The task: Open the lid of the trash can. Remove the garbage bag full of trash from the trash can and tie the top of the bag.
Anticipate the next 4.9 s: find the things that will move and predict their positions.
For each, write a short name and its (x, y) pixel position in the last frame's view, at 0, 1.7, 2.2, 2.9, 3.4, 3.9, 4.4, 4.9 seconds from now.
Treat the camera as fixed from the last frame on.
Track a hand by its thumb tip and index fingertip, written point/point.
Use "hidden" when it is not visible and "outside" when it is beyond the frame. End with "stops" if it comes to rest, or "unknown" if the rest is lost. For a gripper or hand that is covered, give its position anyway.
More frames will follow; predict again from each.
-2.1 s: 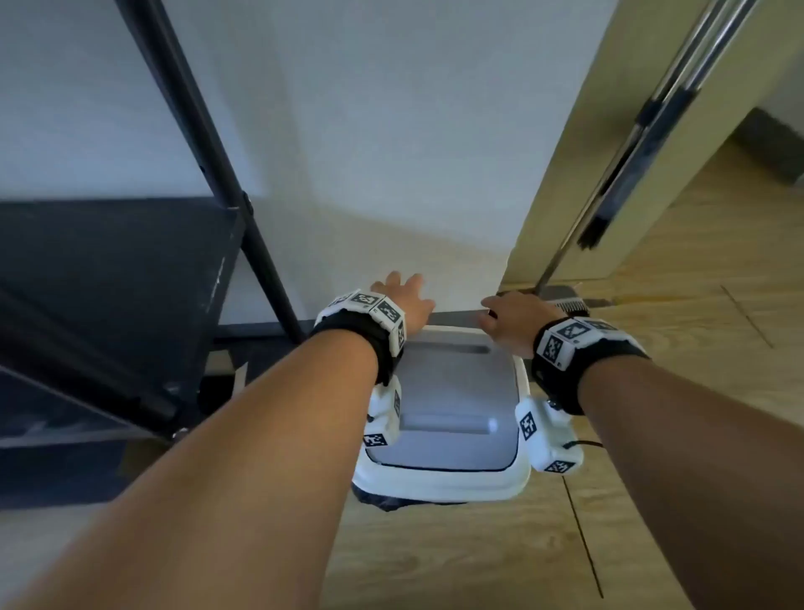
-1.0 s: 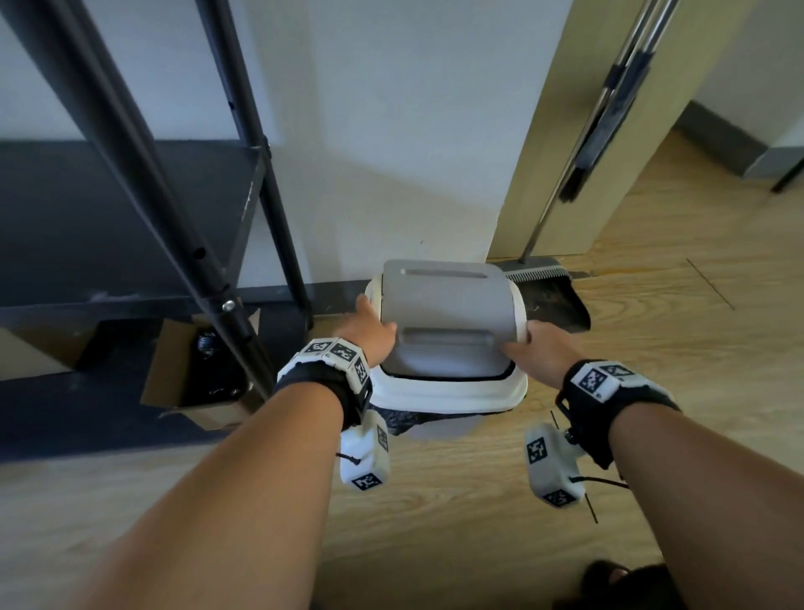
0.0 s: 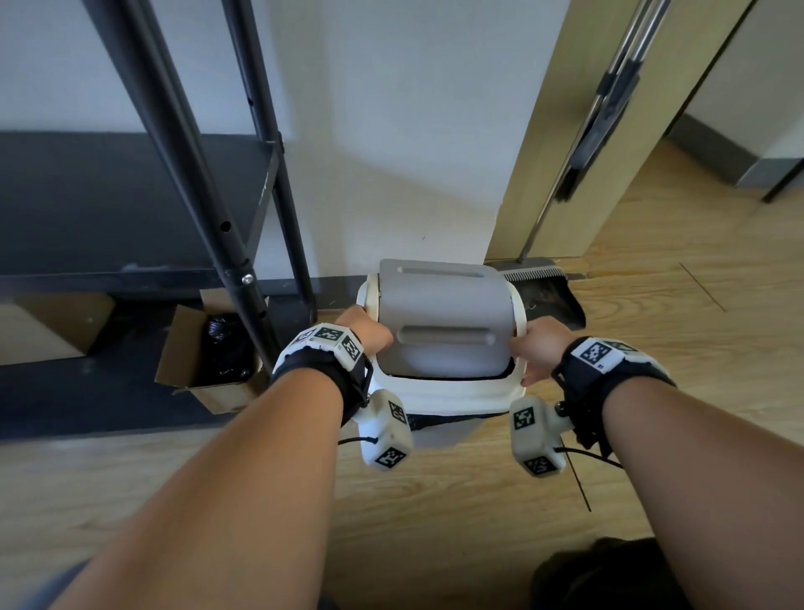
grey and white swing lid: (445, 332) (562, 292) (555, 338) (548, 389) (541, 416) stops
grey plastic trash can: (442, 431) (442, 431) (448, 357) (439, 361) (439, 382) (446, 400) stops
full black garbage bag: (433, 421) (433, 421) (443, 342) (438, 348) (438, 369) (445, 385) (452, 382) (451, 367)
left hand: (377, 345)/(373, 330) (424, 302)/(416, 292) (388, 317)/(371, 305) (378, 333)/(369, 306) (366, 359)/(355, 325) (338, 370)/(336, 371) (367, 357)/(364, 371) (396, 273)/(397, 272)
right hand: (513, 350)/(512, 362) (610, 340)/(605, 350) unknown

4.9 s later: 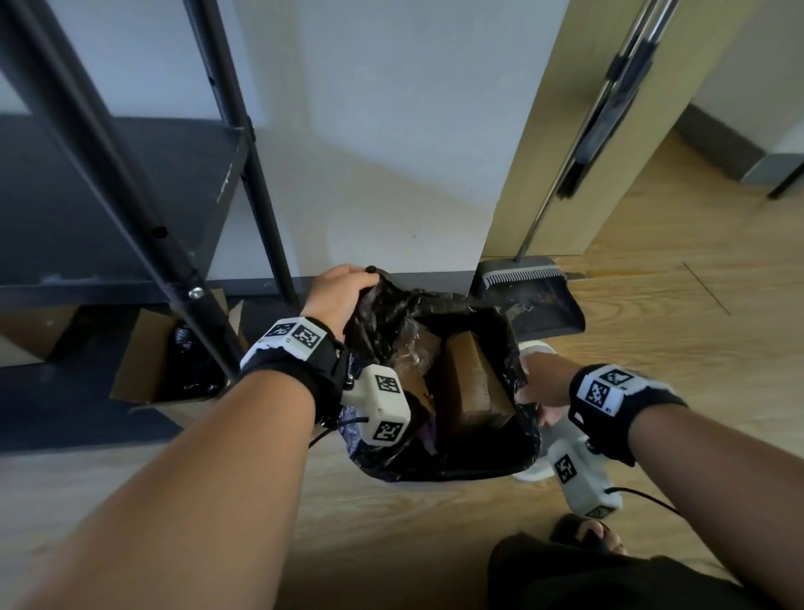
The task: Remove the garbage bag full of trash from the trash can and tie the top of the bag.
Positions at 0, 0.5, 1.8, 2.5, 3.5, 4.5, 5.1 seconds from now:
full black garbage bag: (440, 384) (434, 388) (452, 382) (461, 377) (433, 376) stops
left hand: (379, 279)/(380, 278) (340, 347)/(339, 345) (391, 288)/(406, 279) (374, 310)/(392, 302) (359, 146)/(364, 113) (399, 278)/(416, 297) (357, 256)/(373, 272)
right hand: (517, 396)/(528, 400) (528, 357)/(529, 374) (519, 374)/(517, 375) (535, 342)/(540, 341) (492, 187)/(490, 190) (462, 219)/(476, 203) (480, 294)/(482, 306)

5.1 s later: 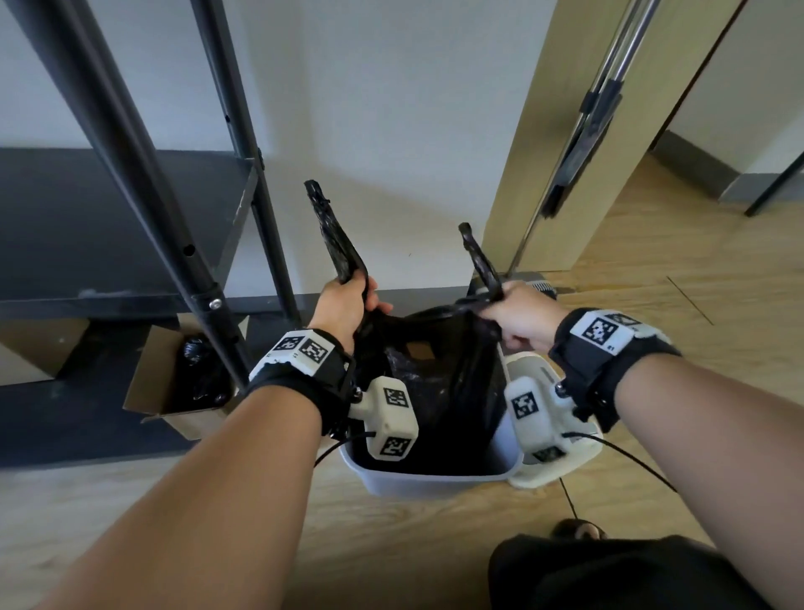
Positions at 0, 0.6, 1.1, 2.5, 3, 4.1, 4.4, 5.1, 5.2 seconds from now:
full black garbage bag: (433, 384) (430, 383) (427, 388) (427, 399) (428, 386) (425, 389) (424, 395) (431, 406) (433, 406)
left hand: (358, 272)/(373, 285) (379, 258)/(390, 274) (393, 302)/(395, 318) (409, 326)/(429, 280) (388, 308)/(391, 310) (415, 329)/(382, 327) (397, 339)/(359, 343) (405, 254)/(412, 257) (403, 261)/(409, 265)
right hand: (472, 305)/(473, 316) (429, 282)/(436, 285) (418, 262)/(420, 293) (442, 327)/(443, 331) (441, 291)/(447, 306) (449, 266)/(451, 273) (469, 285)/(471, 294) (400, 317)/(407, 328) (409, 309)/(420, 322)

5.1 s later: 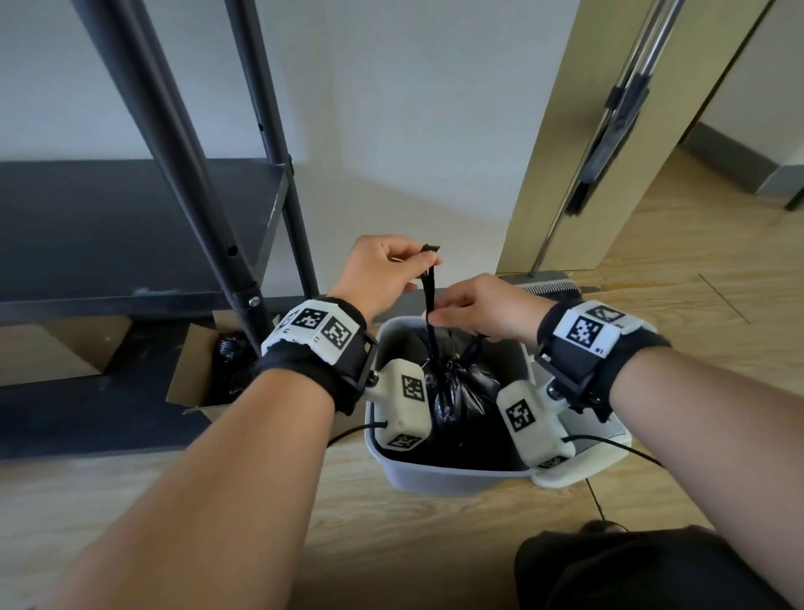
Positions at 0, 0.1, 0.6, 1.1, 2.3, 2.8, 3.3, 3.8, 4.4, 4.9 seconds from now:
full black garbage bag: (457, 400) (459, 400) (454, 394) (452, 393) (448, 389) (456, 389) (457, 393) (457, 393) (446, 389) (442, 384)
left hand: (432, 252)/(438, 255) (429, 259)/(435, 263) (458, 325)/(464, 327) (450, 325)/(447, 324) (439, 321)/(422, 306) (432, 313)/(446, 309) (433, 330)/(431, 318) (454, 330)/(445, 325) (412, 336)/(408, 339) (413, 296)/(413, 304)
right hand: (426, 313)/(433, 324) (435, 305)/(446, 318) (448, 259)/(447, 270) (444, 242)/(435, 244) (445, 307)/(470, 324) (448, 307)/(459, 327) (451, 318)/(444, 330) (451, 312)/(439, 323) (484, 316)/(473, 322) (462, 351)/(461, 301)

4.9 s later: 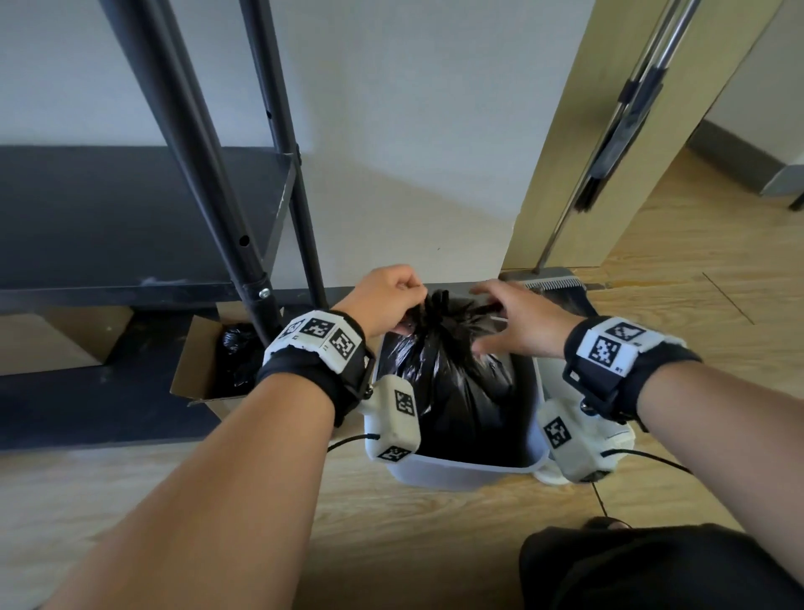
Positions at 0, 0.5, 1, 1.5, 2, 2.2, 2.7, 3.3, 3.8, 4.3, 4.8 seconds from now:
full black garbage bag: (452, 380) (461, 381) (474, 306) (545, 233) (548, 271) (549, 289) (565, 289) (564, 289) (564, 291) (576, 288) (576, 288)
left hand: (424, 290)/(424, 298) (446, 279)/(447, 290) (472, 297)/(459, 246) (510, 208)/(522, 207) (542, 265)/(542, 258) (533, 269)/(542, 263) (541, 273)/(555, 261) (534, 275)/(537, 260) (531, 276)/(532, 261) (513, 265)/(516, 252) (484, 274)/(492, 254)
right hand: (472, 346)/(471, 296) (480, 325)/(450, 296) (521, 235)/(518, 230) (587, 181)/(582, 159) (584, 237)/(571, 223) (585, 253)/(576, 241) (577, 264)/(577, 255) (572, 261)/(576, 253) (563, 255)/(565, 250) (547, 264)/(547, 256) (531, 272)/(529, 266)

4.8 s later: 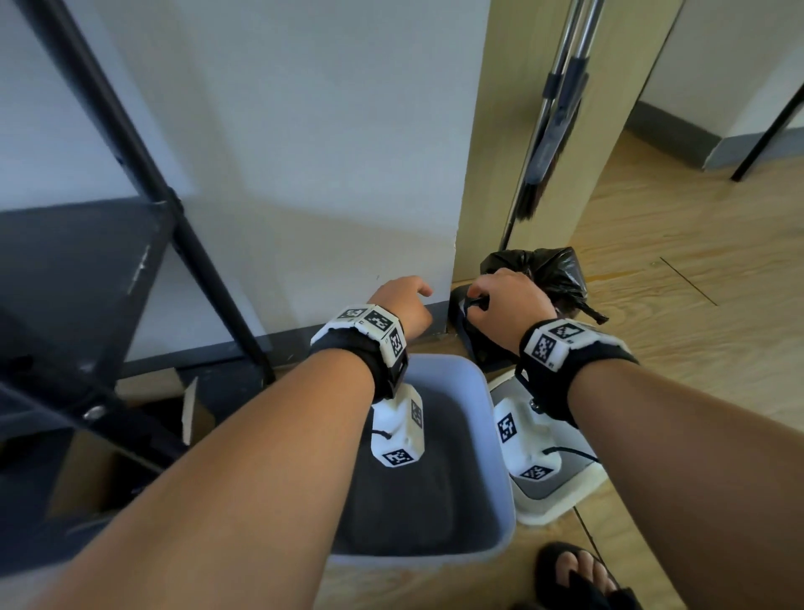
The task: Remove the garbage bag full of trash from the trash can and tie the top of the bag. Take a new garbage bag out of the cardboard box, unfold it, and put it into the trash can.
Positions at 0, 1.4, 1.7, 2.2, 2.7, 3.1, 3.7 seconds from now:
small open cardboard box: (132, 440) (132, 440) (163, 431) (159, 466) (144, 583) (222, 529) (230, 491)
new crumpled black garbage bag: (144, 447) (144, 447) (144, 447) (125, 488) outside (163, 597) (135, 596)
left hand: (420, 312)/(427, 285) (147, 511)/(147, 505) (140, 477)/(150, 506) (53, 536)/(61, 540) outside outside outside
right hand: (471, 304)/(471, 295) (225, 452)/(225, 442) (245, 442)/(247, 442) (232, 452)/(231, 464) (158, 575)/(161, 584) (208, 608)/(185, 560) outside/(153, 601)

